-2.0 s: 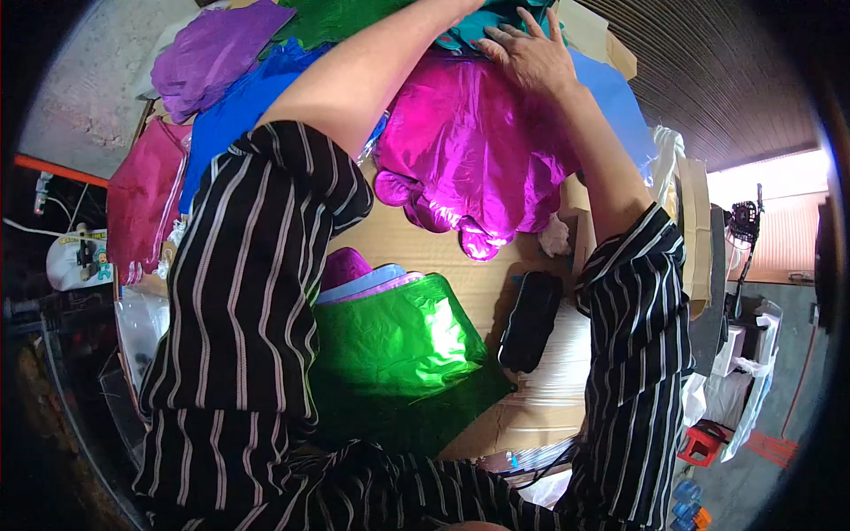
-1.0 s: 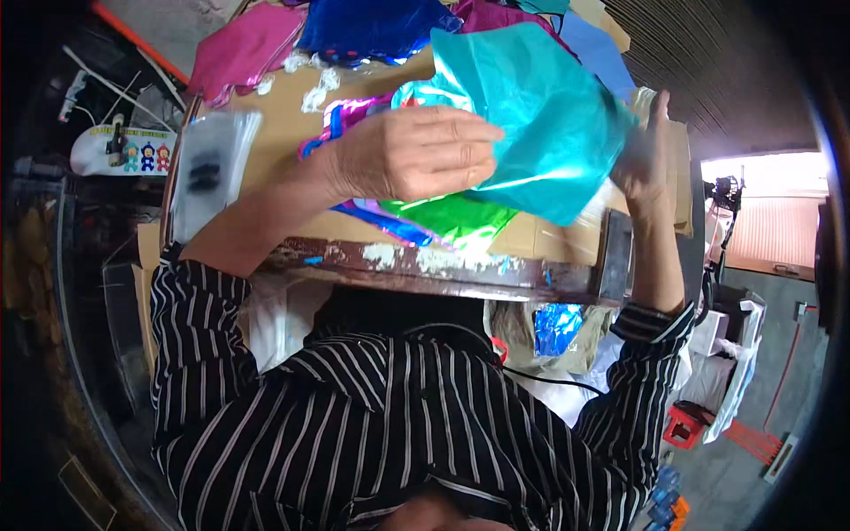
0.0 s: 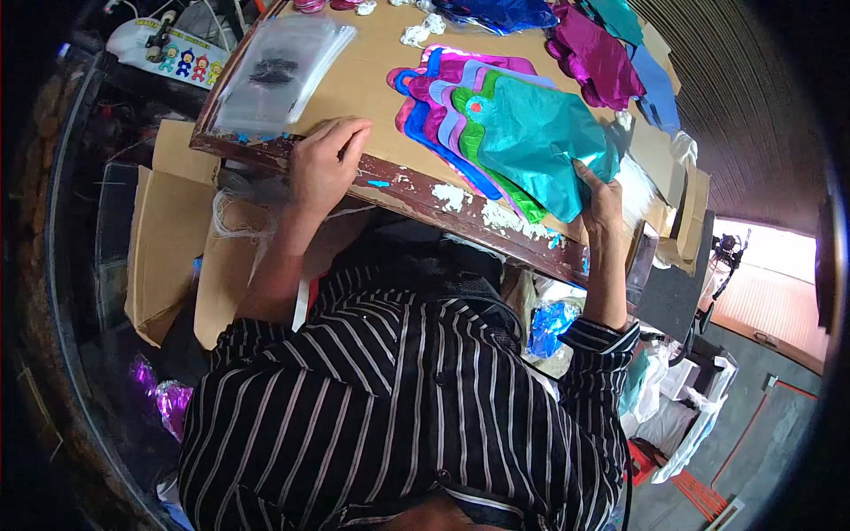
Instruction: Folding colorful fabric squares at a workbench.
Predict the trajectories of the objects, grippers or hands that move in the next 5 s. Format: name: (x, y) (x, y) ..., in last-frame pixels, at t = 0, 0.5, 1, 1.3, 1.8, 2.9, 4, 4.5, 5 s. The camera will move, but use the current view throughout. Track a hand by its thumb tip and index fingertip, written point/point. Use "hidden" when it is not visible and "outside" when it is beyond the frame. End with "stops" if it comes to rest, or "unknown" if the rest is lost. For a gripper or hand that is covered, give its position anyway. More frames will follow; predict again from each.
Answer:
teal foil balloon: (542, 141) (539, 146) (529, 142) (517, 137) (480, 111) (480, 101) (480, 107) (486, 108) (467, 113)
stack of multicolored foil balloons: (452, 122) (452, 122) (452, 122) (457, 124) (476, 148) (472, 143) (473, 144) (474, 153) (483, 139)
left hand: (363, 131)/(364, 121) (363, 130)/(363, 121) (387, 108)/(386, 100) (402, 97)/(395, 87) (394, 93)/(389, 84) (399, 98)/(399, 90) (373, 35)/(397, 21) (406, 96)/(434, 52) (387, 98)/(416, 60)
right hand: (575, 164)/(576, 156) (580, 186)/(585, 182) (582, 205)/(596, 147) (567, 203)/(584, 136) (530, 175)/(559, 112) (547, 170)/(562, 120) (583, 165)/(584, 130) (563, 167)/(565, 123) (559, 170)/(568, 128)

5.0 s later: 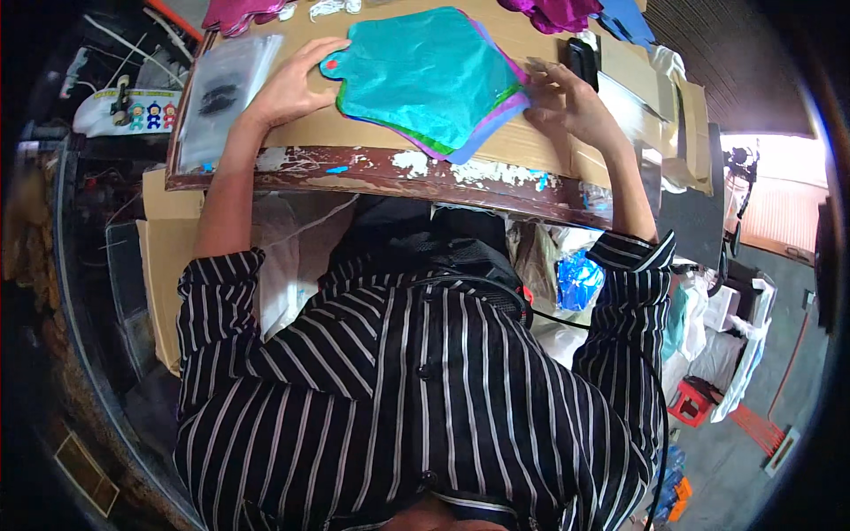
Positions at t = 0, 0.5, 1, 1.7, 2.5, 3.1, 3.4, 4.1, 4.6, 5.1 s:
teal foil balloon: (422, 77) (426, 75) (425, 75) (426, 69) (443, 59) (433, 61) (428, 60) (435, 63) (424, 57) (432, 54)
stack of multicolored foil balloons: (425, 96) (426, 91) (427, 90) (422, 86) (444, 67) (434, 68) (430, 66) (436, 70) (424, 65) (433, 63)
left hand: (333, 87)/(349, 43) (340, 82)/(353, 43) (343, 82)/(354, 44) (361, 129)/(364, 90) (407, 114)/(407, 102) (357, 95)/(359, 82) (325, 84)/(339, 58) (325, 86)/(340, 62) (324, 84)/(340, 59) (388, 107)/(397, 86)
right hand: (532, 108)/(528, 62) (525, 106)/(516, 59) (510, 116)/(498, 67) (488, 135)/(470, 111) (516, 97)/(505, 56) (533, 88)/(525, 44) (535, 87)/(525, 42) (532, 93)/(520, 47) (493, 105)/(467, 81) (495, 112)/(469, 86)

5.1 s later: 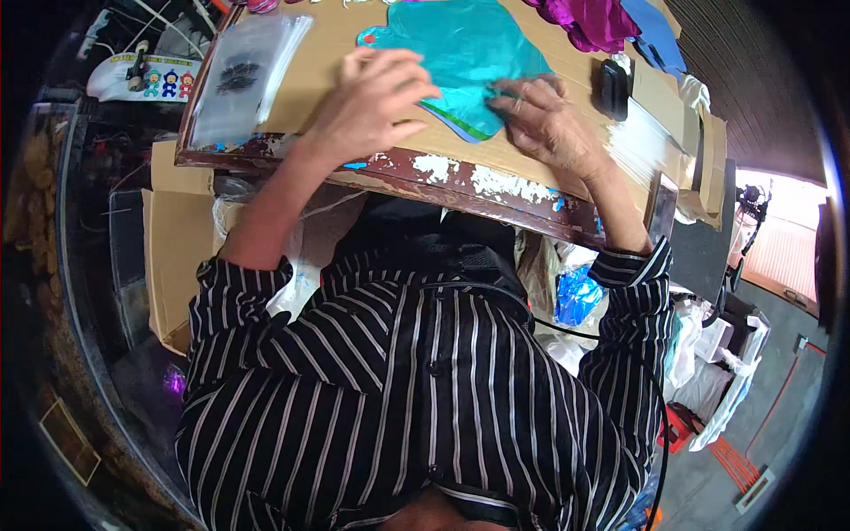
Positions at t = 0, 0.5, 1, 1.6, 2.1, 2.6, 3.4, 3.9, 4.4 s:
left hand: (412, 107)/(423, 86) (457, 127)/(460, 107) (395, 101)/(393, 85) (365, 60)/(368, 27) (379, 59)/(393, 20) (366, 59)/(382, 30) (367, 57)/(383, 29) (375, 58)/(388, 26) (376, 60)/(385, 26)
right hand: (518, 124)/(495, 94) (545, 67)/(533, 34) (564, 73)/(555, 47) (561, 72)/(552, 46) (564, 81)/(556, 54) (566, 93)/(559, 56) (553, 91)/(540, 53) (560, 92)/(548, 60) (557, 91)/(549, 63)

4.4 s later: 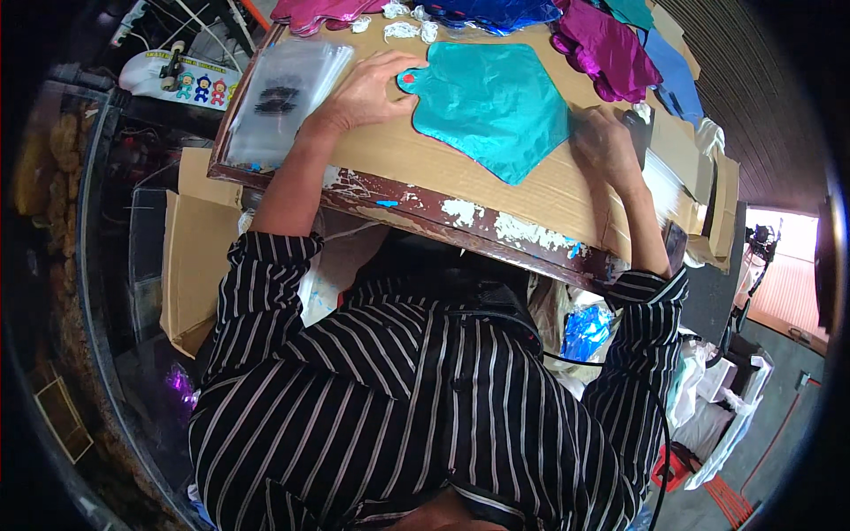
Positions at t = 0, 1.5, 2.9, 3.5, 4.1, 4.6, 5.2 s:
left hand: (413, 96)/(425, 63) (424, 72)/(407, 58) (408, 92)/(414, 62) (408, 93)/(420, 64) (411, 95)/(421, 63) (410, 94)/(423, 67) (454, 146)/(455, 139)
right hand: (581, 139)/(576, 111) (569, 120)/(577, 100) (577, 142)/(573, 107) (578, 130)/(579, 99) (571, 140)/(568, 99) (552, 161)/(542, 141) (578, 89)/(573, 69)

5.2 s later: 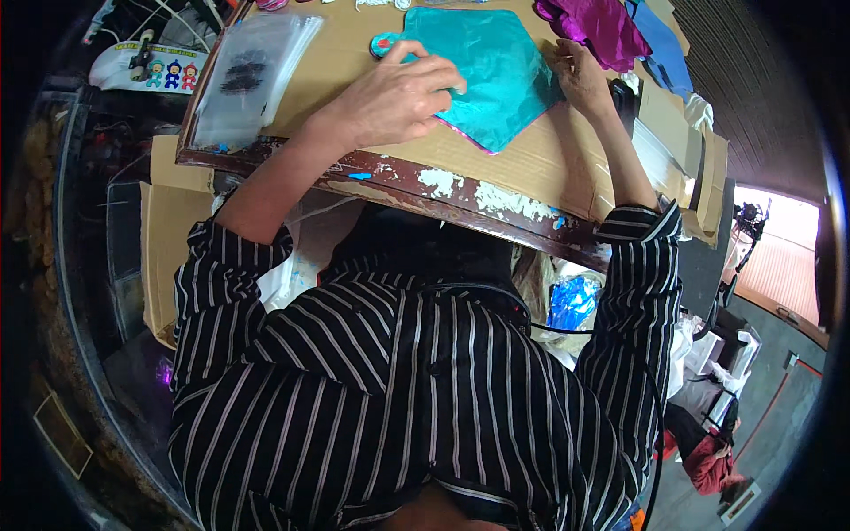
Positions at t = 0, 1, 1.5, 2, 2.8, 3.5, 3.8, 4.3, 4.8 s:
teal foil balloon: (485, 73) (477, 74) (468, 71) (479, 67) (473, 61) (461, 78) (466, 62) stops
stack of multicolored foil balloons: (485, 78) (477, 78) (468, 75) (478, 74) (467, 85) (458, 98) stops
left hand: (431, 115)/(432, 108) (398, 78)/(399, 72) (394, 70)/(400, 58) (422, 104)/(427, 90) (394, 103)/(402, 68) (381, 100)/(381, 92) (382, 98)/(378, 89) (396, 90)/(375, 88) (389, 87)/(371, 83)
right hand: (562, 58)/(557, 38) (570, 69)/(558, 55) (550, 89)/(532, 72) (534, 119)/(511, 98) (521, 123)/(509, 104) (515, 152)/(521, 140) (511, 145)/(522, 150) (514, 141)/(525, 150) (508, 137)/(525, 151)

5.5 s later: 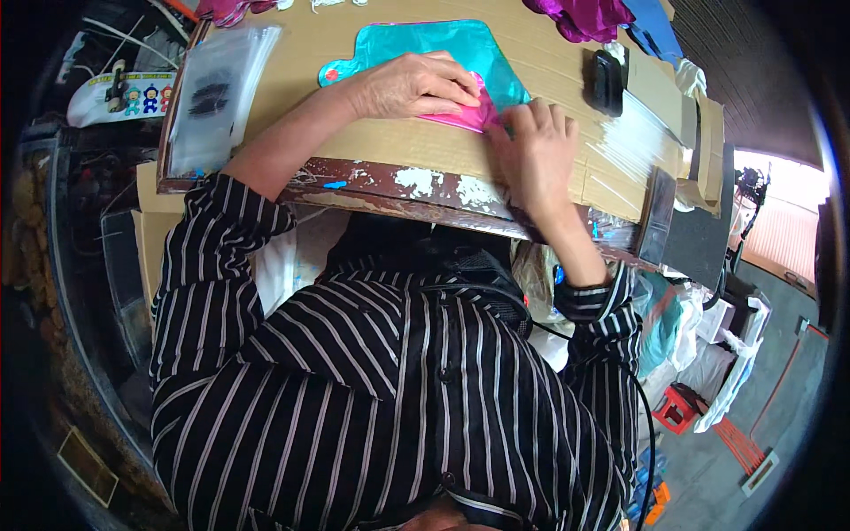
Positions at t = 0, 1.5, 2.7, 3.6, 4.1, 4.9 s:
teal foil balloon: (428, 41) (426, 45) (350, 68) (336, 63) stops
left hand: (452, 113)/(476, 103) (446, 109)/(465, 98) (437, 102)/(451, 93) (412, 86)/(443, 53) (407, 93)/(450, 77) (457, 91)/(461, 75)
right hand: (482, 131)/(502, 126) (499, 107)/(500, 73) (487, 99)/(478, 87) (487, 124)/(473, 103) (495, 128)/(476, 107) (493, 120)/(476, 89)

